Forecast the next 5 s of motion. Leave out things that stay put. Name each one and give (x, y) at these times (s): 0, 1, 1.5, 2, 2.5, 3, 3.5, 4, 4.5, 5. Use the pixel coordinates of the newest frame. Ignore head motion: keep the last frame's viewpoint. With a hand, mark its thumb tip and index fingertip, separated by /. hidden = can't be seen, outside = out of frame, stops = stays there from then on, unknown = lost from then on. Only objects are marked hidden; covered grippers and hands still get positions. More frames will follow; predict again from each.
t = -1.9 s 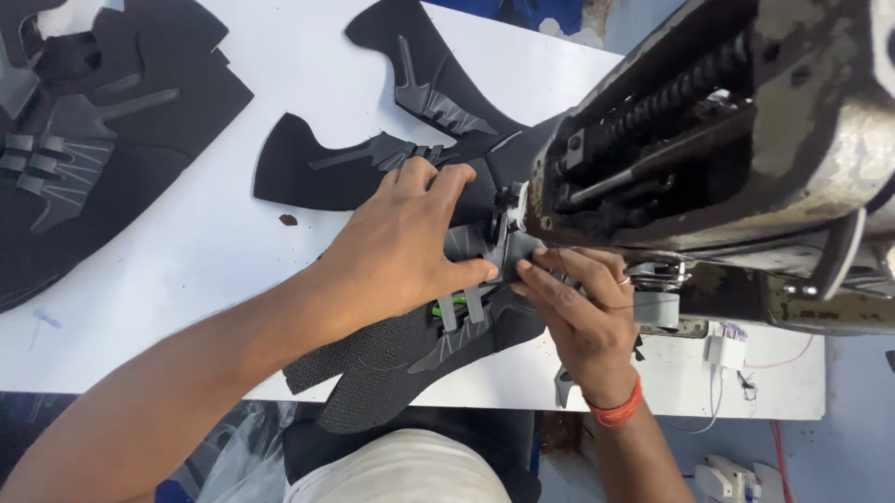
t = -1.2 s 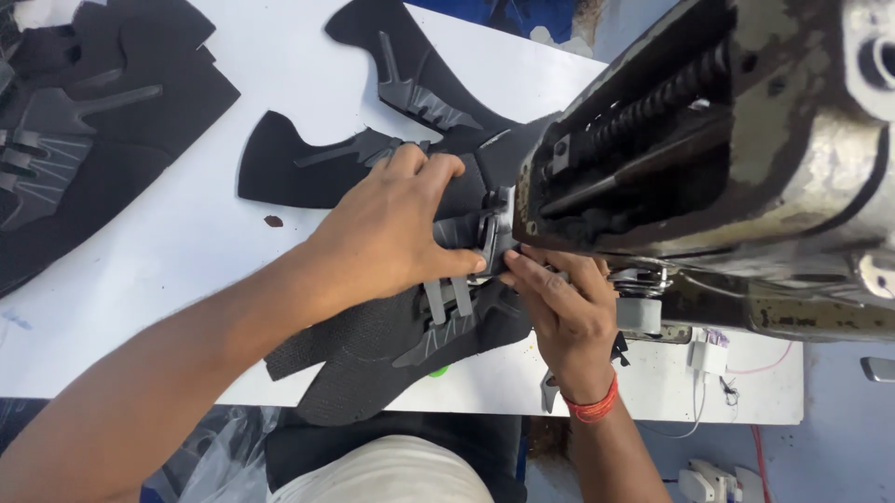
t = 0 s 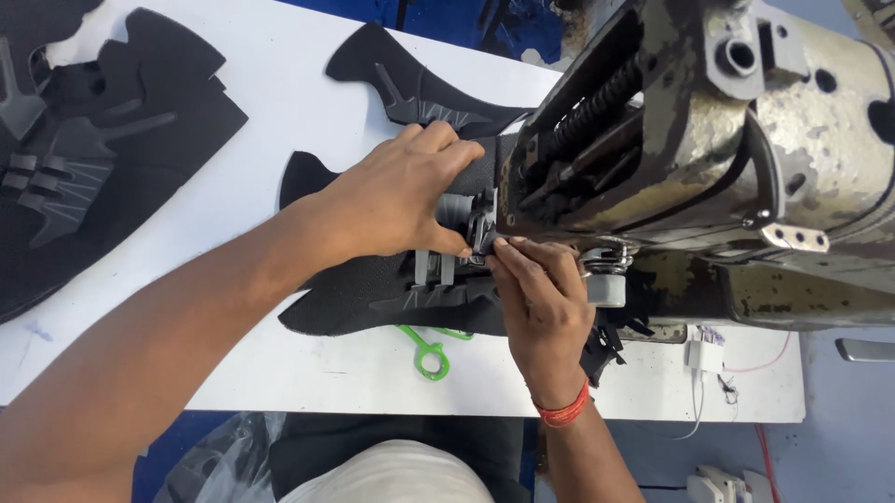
black shoe upper with grey overlays: (445, 268) (467, 279) (445, 260) (440, 246) (438, 239) (463, 254) stops
black shoe upper with grey overlays: (413, 119) (413, 119) (413, 119) (413, 119) (413, 119) (413, 119) (316, 226) (338, 239) (336, 239) (268, 53)
green-handled scissors: (415, 335) (415, 335) (415, 335) (415, 335) (415, 335) (411, 350) (424, 364) (438, 355) (403, 327) (415, 350)
left hand: (462, 261)/(471, 144) (444, 288)/(446, 264) (443, 283)/(448, 269) (447, 276)/(453, 260) (455, 271)/(461, 267) (403, 311)/(392, 316) (355, 272)/(345, 262) (362, 292)/(359, 307) (328, 280)/(330, 290) (311, 164)/(297, 80)
right hand: (492, 258)/(499, 240) (592, 320)/(636, 284) (516, 293)/(484, 250) (518, 277)/(483, 240) (522, 284)/(484, 238) (434, 379)/(435, 342) (460, 402)/(468, 394) (443, 403)/(460, 405) (404, 384)/(413, 367) (467, 377)/(468, 362)

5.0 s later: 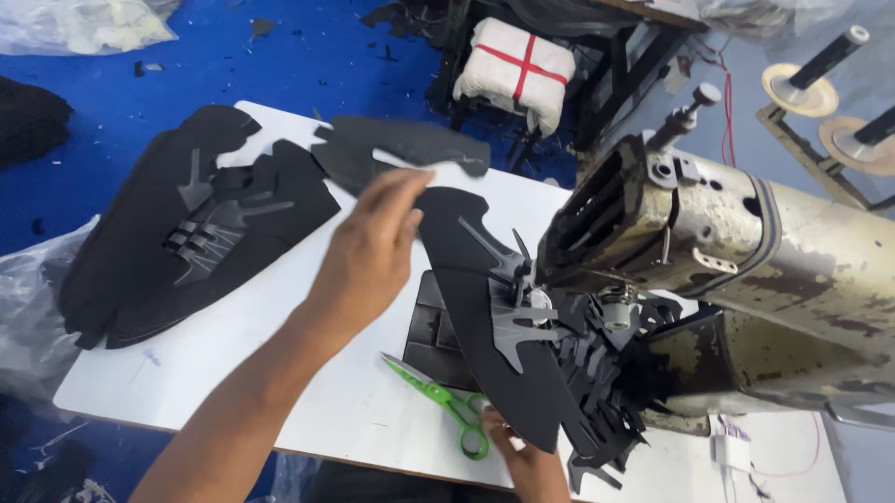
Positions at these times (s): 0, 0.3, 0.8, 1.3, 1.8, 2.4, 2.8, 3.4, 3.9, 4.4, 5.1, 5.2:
black shoe upper with grey overlays: (496, 319) (507, 323) (523, 325) (508, 322) (484, 300) (493, 300) (485, 307) (499, 301) (490, 297) (483, 296) (494, 297) (495, 297)
black shoe upper with grey overlays: (392, 151) (418, 150) hidden hidden hidden hidden hidden hidden hidden hidden hidden hidden
left hand: (416, 212)/(425, 162) (486, 251)/(508, 228) (525, 319)/(494, 277) (499, 306)/(477, 257) (502, 258)/(523, 225) (540, 256)/(553, 254) (531, 259)/(568, 243) (508, 314)/(488, 256) (494, 315)/(488, 263) (494, 311)/(486, 265) stops
right hand: (489, 428)/(489, 418) (622, 408)/(597, 391) (600, 319)/(567, 288) (573, 313)/(524, 286) (553, 334)/(525, 294) (538, 337)/(529, 296) (540, 339)/(524, 297) (550, 295)/(550, 294) (521, 332)/(521, 310) (515, 322)/(511, 302) (518, 315)/(514, 292) (520, 319)/(514, 293)

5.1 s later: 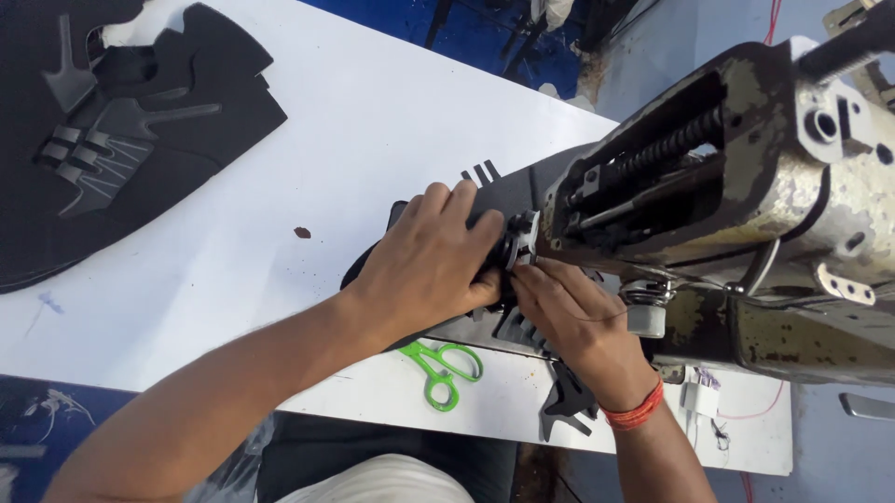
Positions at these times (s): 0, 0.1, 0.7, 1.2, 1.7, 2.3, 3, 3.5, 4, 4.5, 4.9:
black shoe upper with grey overlays: (492, 258) (494, 259) (476, 272) (467, 272) (474, 276) (475, 255) (476, 267) (476, 268) (482, 263) stops
left hand: (487, 281)/(481, 223) (485, 276)/(484, 218) (485, 243)/(467, 238) (483, 235)/(471, 251) (500, 276)/(476, 236) (492, 276)/(475, 235) (499, 278)/(474, 234) (496, 283)/(489, 214) (498, 285)/(483, 208) (493, 277)/(504, 201) (488, 273)/(516, 203)
right hand: (521, 289)/(519, 264) (522, 293)/(519, 265) (527, 302)/(512, 268) (517, 293)/(516, 268) (529, 302)/(510, 276) (535, 297)/(513, 276) (523, 300)/(515, 287) (540, 308)/(504, 283) (556, 288)/(526, 265) (547, 299)/(525, 268) (546, 292)/(533, 260)

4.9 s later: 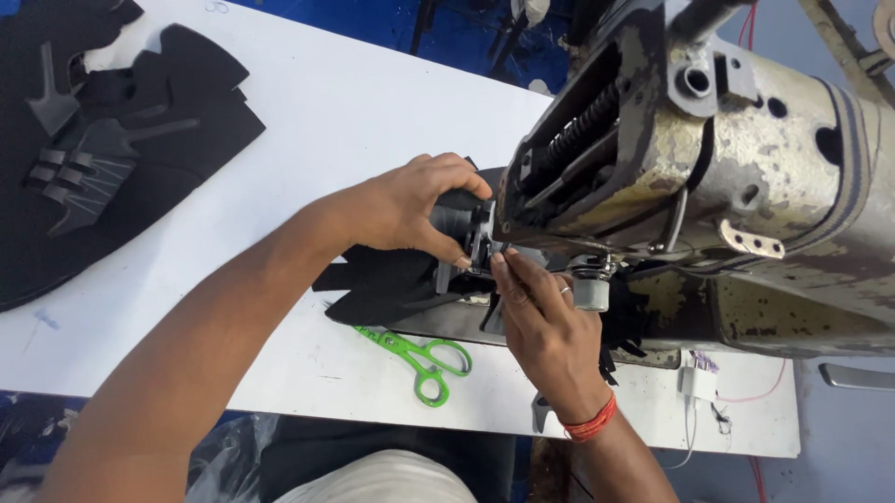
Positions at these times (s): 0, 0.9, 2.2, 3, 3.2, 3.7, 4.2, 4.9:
black shoe upper with grey overlays: (447, 258) (451, 255) (447, 256) (457, 260) (455, 258) (453, 275) (454, 244) (472, 271)
left hand: (458, 271)/(483, 200) (460, 273)/(490, 193) (448, 274)/(452, 254) (442, 250)/(441, 238) (453, 273)/(449, 249) (479, 295)/(485, 299) (460, 264)/(451, 240) (463, 241)/(466, 188)
right hand: (514, 286)/(495, 255) (500, 304)/(490, 272) (513, 290)/(483, 251) (558, 314)/(616, 262) (594, 284)/(619, 251) (626, 241)/(642, 213) (583, 312)/(596, 296) (501, 386)/(505, 376)

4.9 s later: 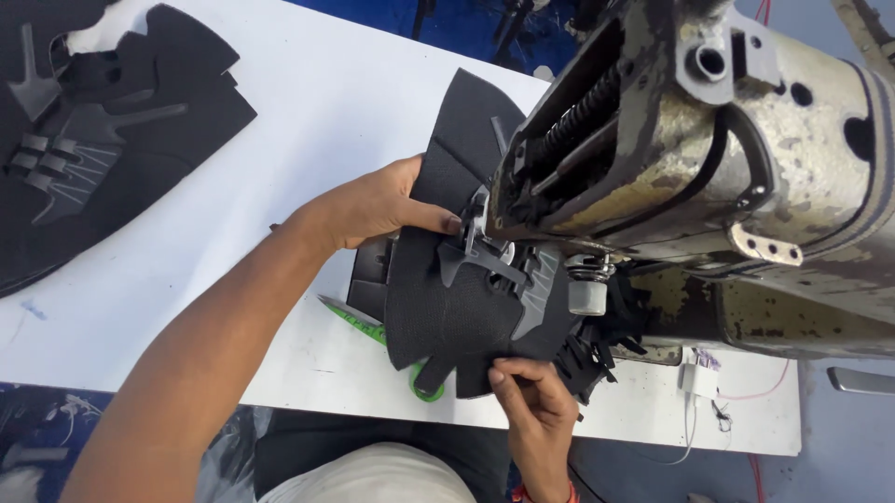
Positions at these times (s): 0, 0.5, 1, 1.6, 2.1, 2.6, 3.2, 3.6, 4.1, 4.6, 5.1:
black shoe upper with grey overlays: (468, 258) (458, 276) (440, 277) (432, 275) (435, 275) (433, 275) (431, 281) (434, 281) (438, 278) (441, 276) (445, 267)
left hand: (458, 226)/(463, 172) (459, 292)/(437, 206) (453, 266)/(448, 211) (448, 277)/(452, 209) (446, 259)/(450, 210) (452, 254)/(453, 213) (459, 263)/(448, 214) (459, 263)/(449, 211) (461, 271)/(449, 208) (459, 270)/(450, 208) (460, 265)/(464, 195)
right hand: (497, 377)/(501, 367) (502, 378)/(493, 367) (477, 281)/(482, 249) (475, 274)/(473, 249) (486, 287)/(469, 256) (475, 283)/(465, 262) (493, 297)/(470, 273) (484, 281)/(479, 260) (503, 279)/(498, 255) (499, 278)/(499, 256) (496, 265)/(503, 245)

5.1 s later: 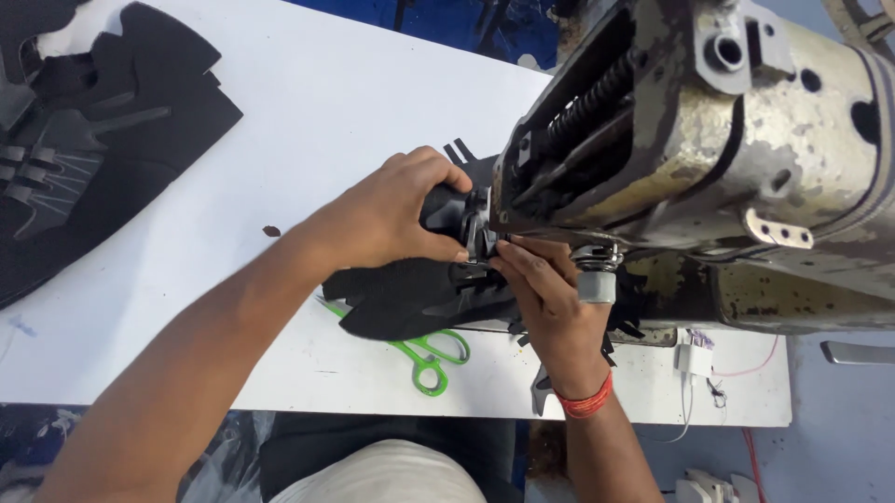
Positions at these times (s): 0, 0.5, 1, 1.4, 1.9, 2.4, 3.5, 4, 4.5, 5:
black shoe upper with grey overlays: (447, 265) (447, 259) (457, 257) (461, 260) (454, 226) (455, 222) (450, 226) (416, 222) (425, 218) (461, 204)
left hand: (462, 262)/(462, 192) (464, 261)/(467, 189) (464, 259)/(477, 158) (445, 236)/(445, 232) (452, 247)/(447, 260) (458, 249)/(449, 259) (426, 223)/(422, 206) (462, 279)/(458, 269) (476, 276)/(462, 265) (444, 258)/(431, 209)
right hand: (498, 261)/(505, 241) (504, 255)/(507, 236) (463, 341)/(451, 346) (557, 306)/(568, 334) (523, 281)/(483, 241) (520, 273)/(486, 239) (518, 317)/(547, 276) (554, 260)/(564, 254) (563, 259)/(561, 253) (523, 323)/(526, 300)

